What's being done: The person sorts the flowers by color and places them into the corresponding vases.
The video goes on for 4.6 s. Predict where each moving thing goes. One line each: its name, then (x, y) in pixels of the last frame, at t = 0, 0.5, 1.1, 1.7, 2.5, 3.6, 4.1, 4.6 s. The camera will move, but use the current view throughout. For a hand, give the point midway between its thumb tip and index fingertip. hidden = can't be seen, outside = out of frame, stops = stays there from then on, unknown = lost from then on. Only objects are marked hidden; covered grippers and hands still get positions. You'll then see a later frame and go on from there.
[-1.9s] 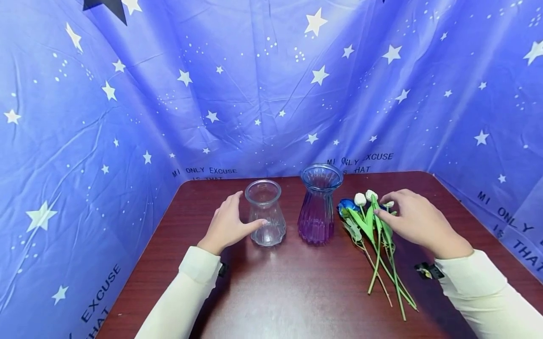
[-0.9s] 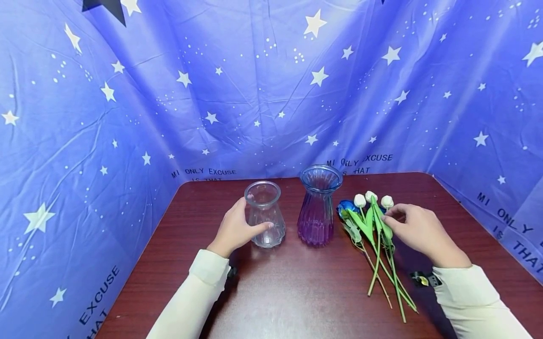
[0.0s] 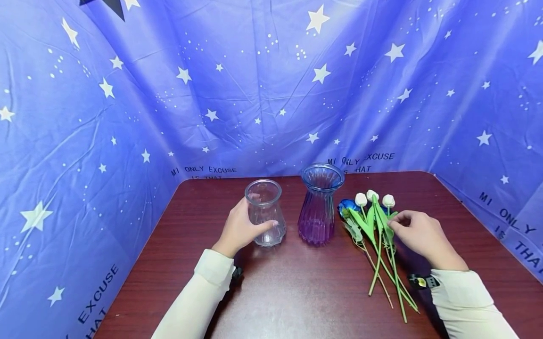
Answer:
white tulip with green stem: (391, 242) (391, 242) (392, 243) (394, 243) (399, 238) (398, 227) (396, 216) (396, 209)
right hand: (397, 223) (398, 226) (398, 235) (398, 235) (403, 225) (405, 212) (403, 204) (404, 199)

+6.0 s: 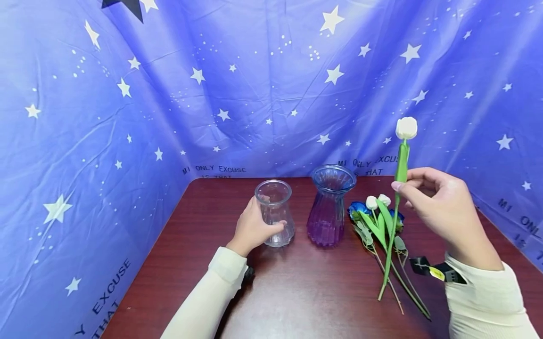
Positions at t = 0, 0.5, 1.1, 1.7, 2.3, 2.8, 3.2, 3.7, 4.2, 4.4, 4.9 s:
white tulip with green stem: (398, 191) (392, 187) (385, 178) (376, 178) (373, 169) (368, 172) (369, 170) (369, 170) (361, 174) (358, 173) (357, 169)
right hand: (404, 183) (396, 180) (390, 177) (382, 181) (377, 172) (372, 173) (372, 173) (372, 170) (370, 171) (366, 173) (364, 169)

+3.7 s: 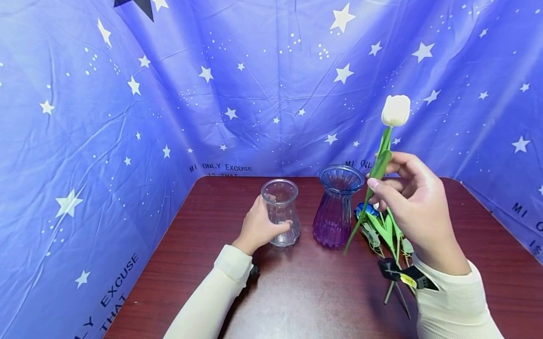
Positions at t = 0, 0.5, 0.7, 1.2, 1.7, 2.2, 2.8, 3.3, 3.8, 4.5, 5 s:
white tulip with green stem: (378, 171) (370, 175) (367, 174) (366, 170) (372, 162) (378, 158) (373, 159) (351, 161) (338, 164) (322, 171) (316, 175)
right hand: (382, 171) (380, 172) (375, 174) (373, 170) (378, 164) (381, 161) (377, 162) (358, 163) (347, 164) (333, 175) (327, 178)

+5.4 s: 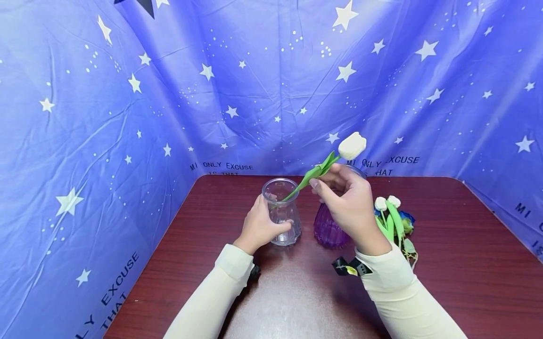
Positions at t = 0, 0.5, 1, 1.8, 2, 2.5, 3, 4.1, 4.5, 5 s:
white tulip with green stem: (311, 177) (303, 181) (291, 180) (281, 183) (279, 184) (262, 183) stops
right hand: (323, 178) (312, 179) (297, 174) (288, 179) (287, 179) (287, 180) (289, 184) (297, 193) (306, 198) (323, 197)

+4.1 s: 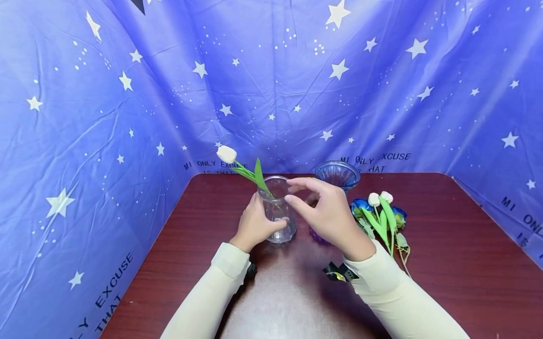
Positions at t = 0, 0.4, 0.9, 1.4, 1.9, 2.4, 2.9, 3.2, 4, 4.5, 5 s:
right hand: (292, 190) (302, 196) (318, 194) (340, 190) (361, 185) (371, 182) (377, 183) (377, 187) (378, 198) (381, 203) (382, 206)

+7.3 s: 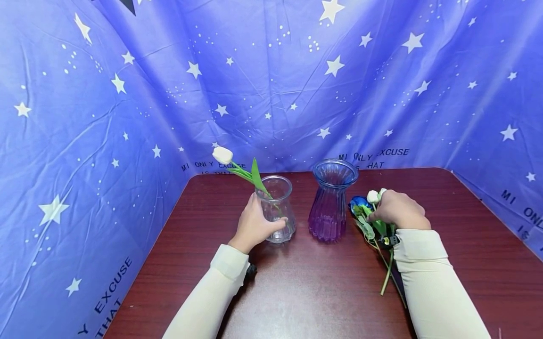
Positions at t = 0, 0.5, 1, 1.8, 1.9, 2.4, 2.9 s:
white tulip with green stem: (384, 234) (384, 233) (384, 232) (386, 225) (386, 224) (388, 219) (387, 214)
right hand: (382, 217) (384, 218) (387, 215) (387, 202) (388, 201) (391, 195) (395, 186)

